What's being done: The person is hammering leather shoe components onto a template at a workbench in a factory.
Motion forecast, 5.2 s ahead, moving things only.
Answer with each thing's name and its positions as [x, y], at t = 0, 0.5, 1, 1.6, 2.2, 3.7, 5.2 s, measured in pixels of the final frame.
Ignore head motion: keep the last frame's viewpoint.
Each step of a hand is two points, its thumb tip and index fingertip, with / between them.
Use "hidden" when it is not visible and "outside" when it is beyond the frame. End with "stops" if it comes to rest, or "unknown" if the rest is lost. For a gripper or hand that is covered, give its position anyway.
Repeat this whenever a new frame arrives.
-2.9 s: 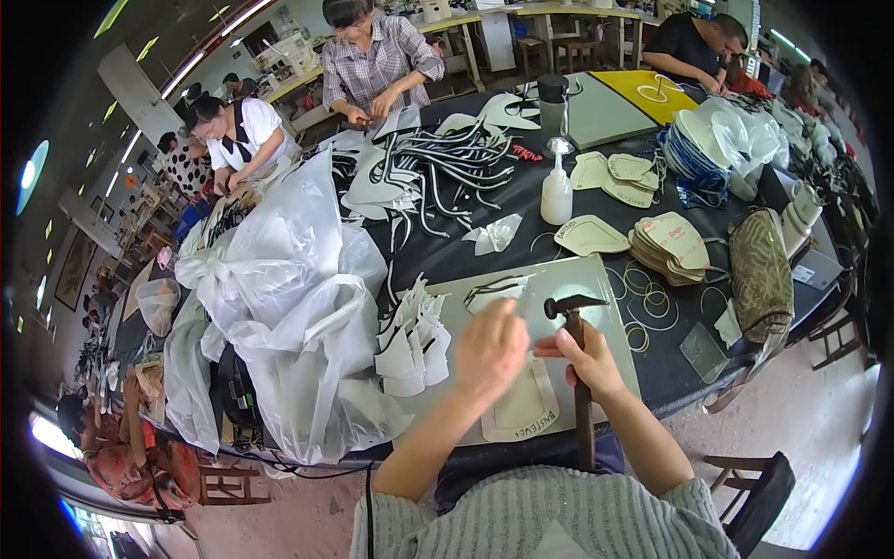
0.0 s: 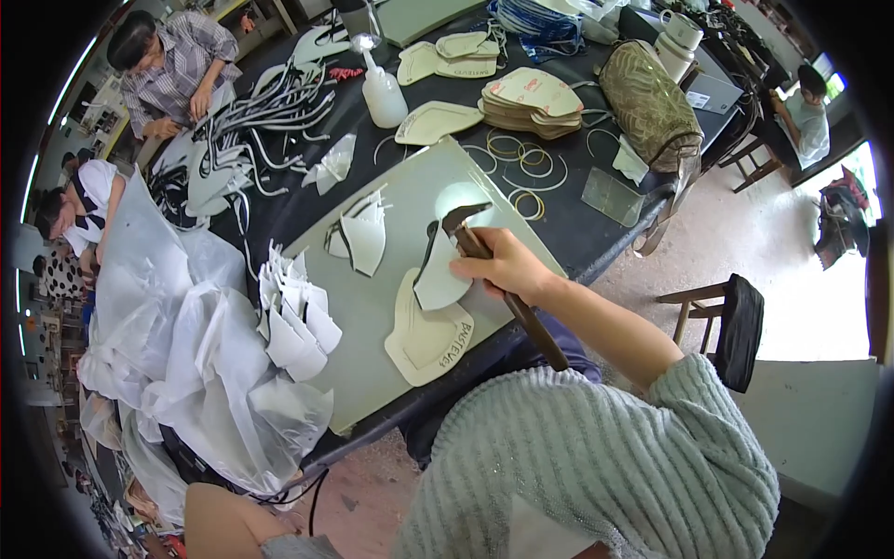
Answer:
hammer with wooden handle: [500, 279] [491, 282] [496, 290] [491, 311] [489, 311] [493, 287] [490, 269]
white leather piece with black edge: [440, 271] [432, 280] [432, 296] [429, 323] [432, 319] [432, 325] [436, 326]
right hand: [450, 270]/[464, 264] [442, 280]/[456, 275] [448, 291]/[463, 280] [450, 298]/[459, 302] [450, 300]/[458, 302] [457, 283]/[464, 288] [442, 293]/[466, 276]

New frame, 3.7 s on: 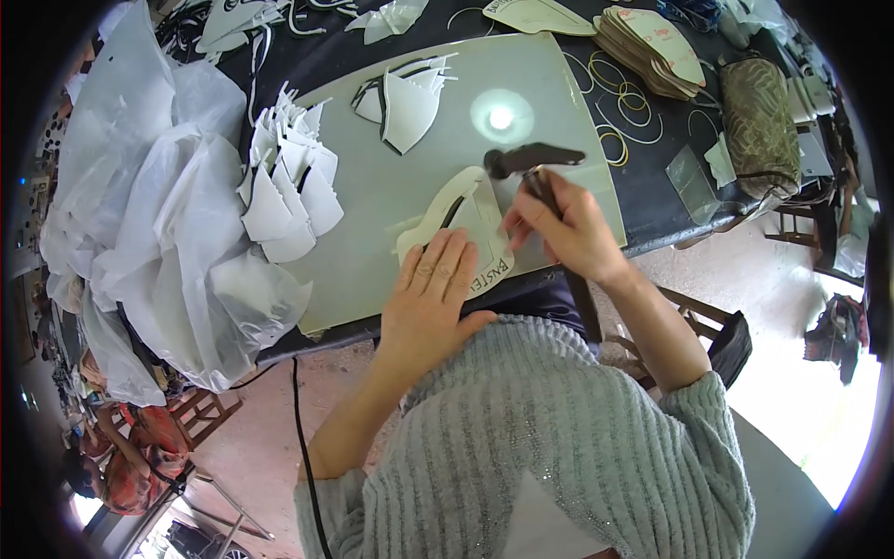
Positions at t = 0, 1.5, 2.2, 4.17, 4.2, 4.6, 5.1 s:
hammer with wooden handle: [556, 221] [557, 197] [571, 177] [556, 212] [554, 210] [544, 224] [559, 223]
left hand: [490, 312]/[470, 246] [447, 238]/[458, 210] [461, 231]/[472, 209] [458, 250]/[461, 230] [458, 251]/[461, 231] [458, 254]/[460, 232] [452, 249]/[451, 228]
right hand: [516, 199]/[519, 206] [493, 202]/[524, 193] [518, 181]/[548, 172] [508, 221]/[545, 212] [507, 220]/[545, 211] [504, 218]/[525, 206] [512, 221]/[542, 216]

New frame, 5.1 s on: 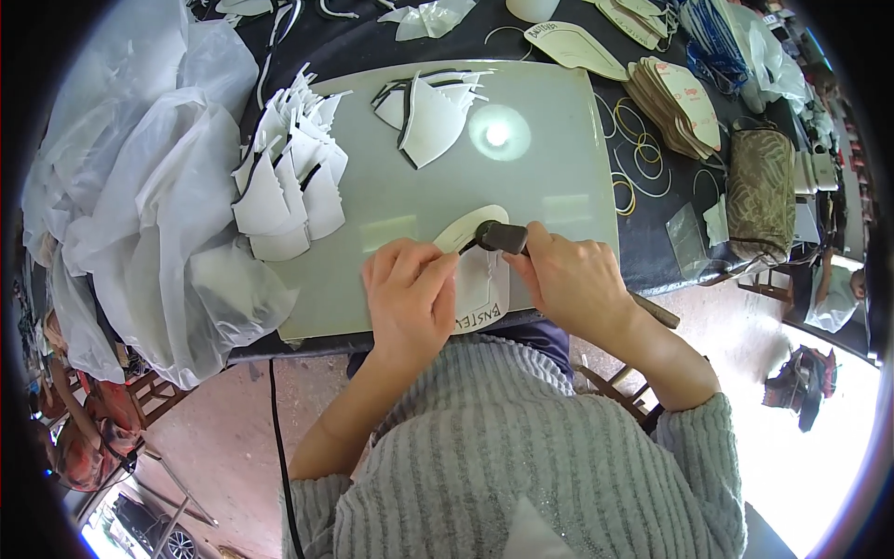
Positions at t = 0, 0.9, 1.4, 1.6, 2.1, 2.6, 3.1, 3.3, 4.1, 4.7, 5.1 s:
hammer with wooden handle: [559, 264] [562, 255] [562, 269] [536, 270] [548, 271] [555, 252] [556, 255] [563, 255] [554, 263] [559, 258] [564, 258]
white leather piece with black edge: [469, 279] [475, 281] [490, 280] [451, 287] [461, 289] [477, 277] [481, 282] [481, 281] [480, 283] [484, 277] [486, 277]
left hand: [448, 275]/[451, 255] [450, 289]/[462, 262] [463, 294]/[470, 264] [439, 274]/[433, 258] [450, 262]/[446, 250] [464, 279]/[471, 259] [466, 285]/[470, 263] [465, 283]/[468, 261] [466, 289]/[466, 257] [470, 274]/[474, 254] [465, 285]/[473, 249]
right hand: [513, 256]/[543, 255] [514, 250]/[549, 252] [516, 260]/[546, 257] [470, 259]/[499, 248] [481, 258]/[513, 253] [508, 245]/[543, 244] [517, 248]/[548, 245] [523, 253]/[555, 250] [516, 255]/[545, 253] [519, 246]/[552, 249] [521, 251]/[557, 252]

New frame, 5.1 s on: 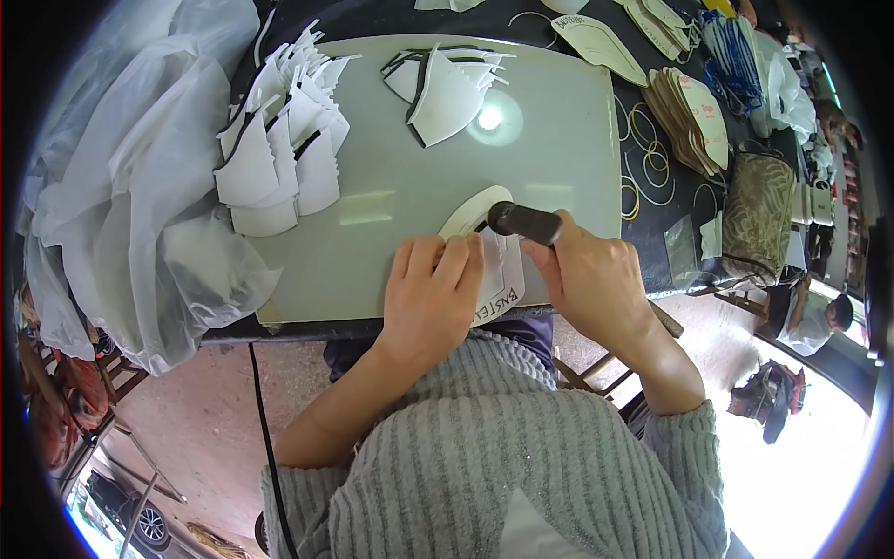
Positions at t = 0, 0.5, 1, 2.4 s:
hammer with wooden handle: [570, 257] [564, 256] [562, 260] [550, 258]
white leather piece with black edge: [485, 268] [486, 268] [479, 272] [466, 272]
left hand: [460, 274]/[474, 237] [459, 273]/[473, 237] [459, 267]/[469, 247] [445, 282]/[447, 249]
right hand: [526, 245]/[562, 251] [522, 243]/[557, 240] [511, 246]/[549, 249] [500, 253]/[529, 241]

